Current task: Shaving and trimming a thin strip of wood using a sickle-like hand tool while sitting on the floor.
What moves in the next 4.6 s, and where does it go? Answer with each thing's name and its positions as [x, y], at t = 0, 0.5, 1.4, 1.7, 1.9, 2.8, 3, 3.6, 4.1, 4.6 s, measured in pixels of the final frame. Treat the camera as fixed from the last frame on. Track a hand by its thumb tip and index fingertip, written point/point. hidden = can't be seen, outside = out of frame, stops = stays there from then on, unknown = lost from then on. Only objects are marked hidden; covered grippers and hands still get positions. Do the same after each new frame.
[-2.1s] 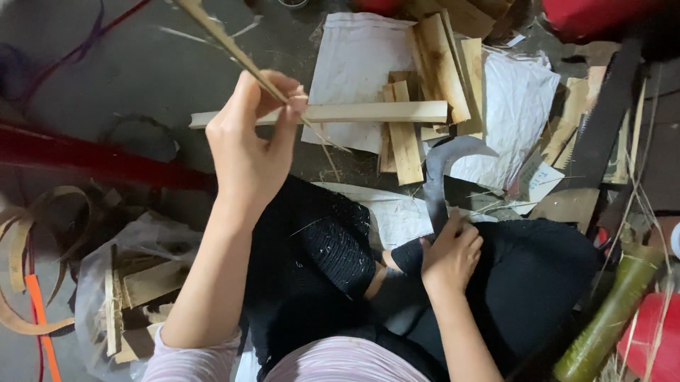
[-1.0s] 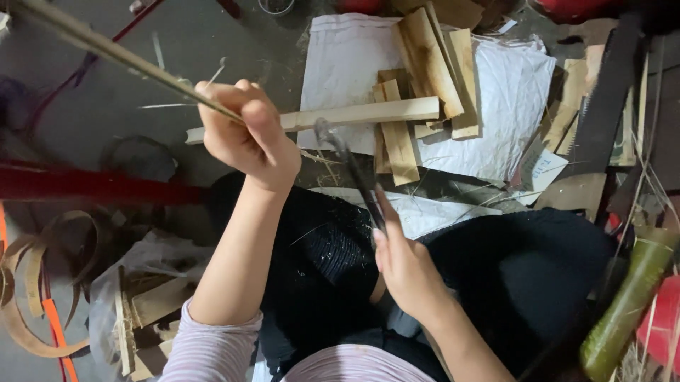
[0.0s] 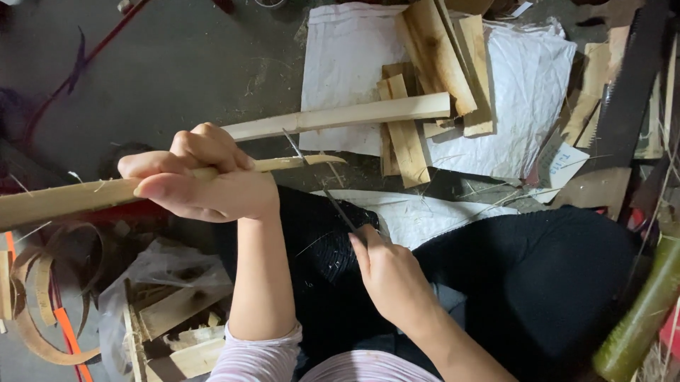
thin bamboo strip: [202, 175] [147, 204] [204, 181] [216, 184] [209, 187] [200, 200] [183, 205] [274, 258] [344, 260] [383, 249]
curved sickle with wooden handle: [353, 229] [352, 232] [363, 224] [365, 219] [363, 218] [356, 226] [367, 215] [447, 244] [474, 215] [517, 262]
left hand: [146, 205]/[179, 171] [156, 212]/[190, 176] [168, 202]/[197, 178] [160, 207]/[194, 187] [154, 216]/[185, 187] [138, 222]/[171, 194] [114, 231]/[154, 201] [91, 310]/[127, 283] [353, 312]/[352, 290] [374, 252]/[373, 250]
right hand: [355, 244]/[362, 248] [361, 249]/[363, 230] [363, 241]/[368, 238] [363, 240]/[372, 242] [364, 234]/[367, 234] [362, 236]/[370, 240] [363, 228]/[372, 238] [427, 237]/[411, 222] [455, 207]/[440, 211] [535, 249]/[482, 245]

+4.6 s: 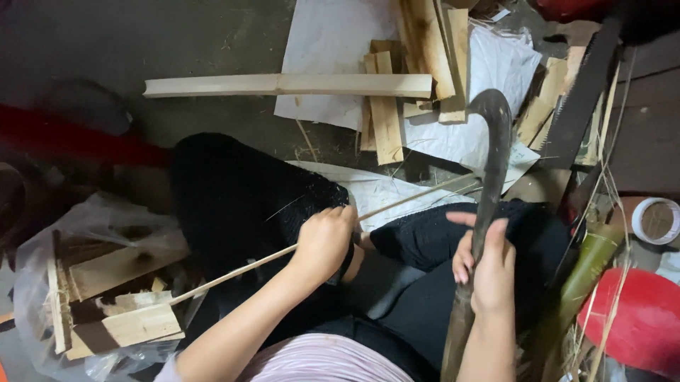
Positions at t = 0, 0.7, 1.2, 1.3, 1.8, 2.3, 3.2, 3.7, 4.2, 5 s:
thin bamboo strip: [359, 220] [335, 193] [298, 229] [284, 226] [313, 181] [295, 187] [308, 185] [317, 190] stops
curved sickle with wooden handle: [481, 231] [358, 263] [521, 236] [499, 236] [377, 241] [374, 244] [388, 237] [396, 232] [395, 240] [395, 241]
left hand: [351, 222]/[349, 221] [300, 219]/[308, 212] [274, 243]/[287, 247] [265, 239]/[278, 245] [296, 196]/[306, 185] [291, 198]/[296, 189] [308, 192]/[306, 183] [309, 193]/[304, 194] [301, 197]/[304, 190] [306, 194]/[302, 190]
right hand: [499, 218]/[451, 218] [352, 272]/[365, 253] [519, 193]/[525, 198] [607, 209]/[613, 193] [379, 255]/[389, 240] [367, 250]/[396, 234] [378, 244]/[405, 227] [392, 233]/[427, 224] [384, 246]/[415, 232] [393, 241]/[428, 236]

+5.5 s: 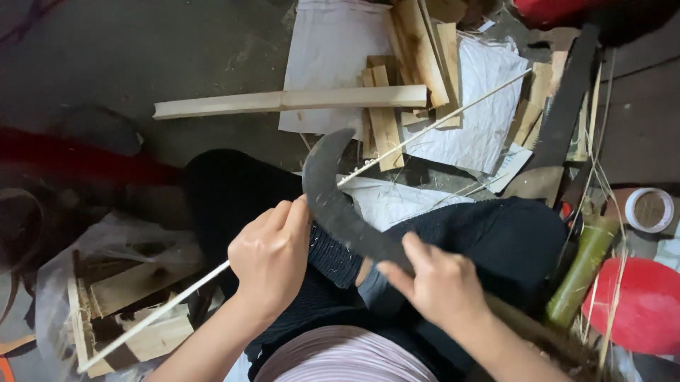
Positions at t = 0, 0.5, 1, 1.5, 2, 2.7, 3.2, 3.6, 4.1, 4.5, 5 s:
thin bamboo strip: [306, 204] [318, 206] [316, 203] [314, 185] [305, 192] [306, 192] [315, 202] [317, 210] [320, 213] [319, 211] [314, 200]
curved sickle with wooden handle: [393, 253] [404, 245] [464, 193] [557, 164] [391, 244] [544, 195] [398, 240] [423, 226] [462, 197] [404, 244] [419, 224]
left hand: [321, 202]/[311, 205] [311, 202]/[299, 210] [306, 209]/[302, 205] [298, 199]/[297, 184] [303, 201]/[301, 192] [292, 207]/[293, 201] [298, 214]/[300, 213] [301, 215]/[297, 215] [300, 220]/[295, 218] [297, 220]/[294, 218] [297, 207]/[296, 200]
right hand: [391, 259]/[415, 241] [402, 258]/[426, 244] [442, 214]/[463, 228] [549, 180]/[550, 196] [385, 250]/[415, 235] [532, 194]/[512, 216] [392, 246]/[417, 230] [406, 236]/[434, 219] [440, 214]/[466, 207] [409, 242]/[436, 231] [421, 222]/[449, 213]

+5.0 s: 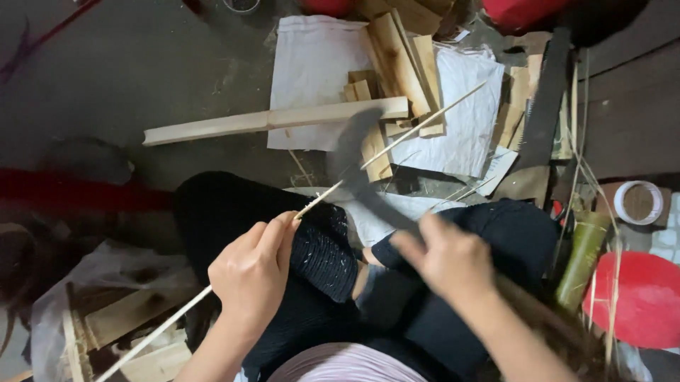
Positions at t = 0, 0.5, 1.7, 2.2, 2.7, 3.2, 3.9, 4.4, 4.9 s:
thin bamboo strip: [304, 210] [295, 196] [356, 233] [358, 220] [352, 220] [335, 215] [315, 216] [314, 226] [319, 230]
curved sickle with wooden handle: [409, 228] [450, 213] [433, 260] stops
left hand: [287, 217]/[286, 210] [286, 213]/[282, 203] [343, 243]/[345, 252] [343, 228]/[342, 236] [333, 225]/[328, 229] [318, 224]/[314, 215] [296, 223]/[290, 228] [295, 236]/[289, 240] [303, 240]/[298, 245]
right hand: [411, 227]/[439, 217] [451, 221]/[448, 245] [477, 173]/[508, 140] [406, 204]/[431, 164] [504, 199]/[522, 146] [543, 185]/[527, 170] [481, 194]/[499, 186] [471, 196]/[493, 193] [498, 195]/[531, 150]

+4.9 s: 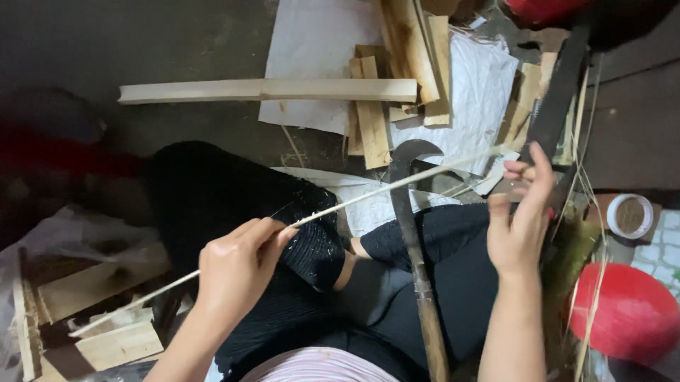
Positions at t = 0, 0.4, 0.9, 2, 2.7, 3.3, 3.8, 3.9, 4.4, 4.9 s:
thin bamboo strip: [305, 220] [313, 206] [307, 205] [281, 214] [138, 216] [188, 158] [183, 161] [192, 166] [189, 161] [219, 165]
curved sickle with wooden handle: [418, 265] [410, 255] [406, 248] [400, 265] [376, 248] [349, 193] [349, 193] [349, 193] [349, 260] [356, 272]
left hand: [287, 230]/[282, 234] [290, 223]/[286, 223] [292, 224]/[284, 221] [272, 234]/[266, 219] [209, 200]/[211, 205] [267, 173]/[263, 171] [235, 195]/[209, 151] [230, 171]/[225, 149] [213, 155]/[211, 134] [233, 165]/[232, 117]
right hand: [496, 194]/[534, 148] [397, 206]/[421, 189] [380, 203]/[398, 196] [379, 278]/[386, 223] [359, 247]/[357, 211] [288, 204]/[297, 166] [280, 184]/[282, 185] [286, 189]/[290, 172] [335, 267]/[362, 230] [351, 290]/[373, 252]

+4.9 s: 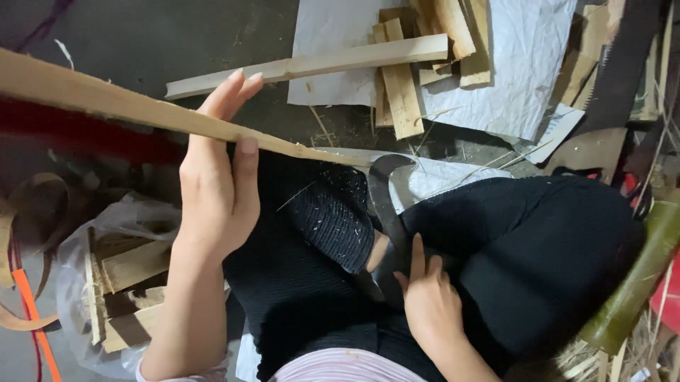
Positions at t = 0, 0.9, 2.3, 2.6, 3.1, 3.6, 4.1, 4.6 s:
thin bamboo strip: [234, 133] [224, 87] [211, 94] [216, 87] [214, 67] [210, 60] [219, 99] [220, 110]
curved sickle with wooden handle: [402, 255] [398, 215] [344, 214] [348, 219] [359, 207] [350, 209] [347, 222] [340, 227]
left hand: [249, 134]/[239, 81] [180, 72]/[197, 42] [168, 91]/[195, 85] [183, 86]/[207, 78] [182, 62]/[211, 59] [168, 59]/[204, 47] [159, 87]/[194, 74] [153, 107]/[187, 84]
right hand: [399, 276]/[422, 235] [392, 231]/[395, 204] [346, 248]/[349, 235] [349, 250]/[353, 232] [359, 238]/[367, 223] [352, 239]/[356, 221] [348, 242]/[355, 230] [344, 248]/[352, 229]

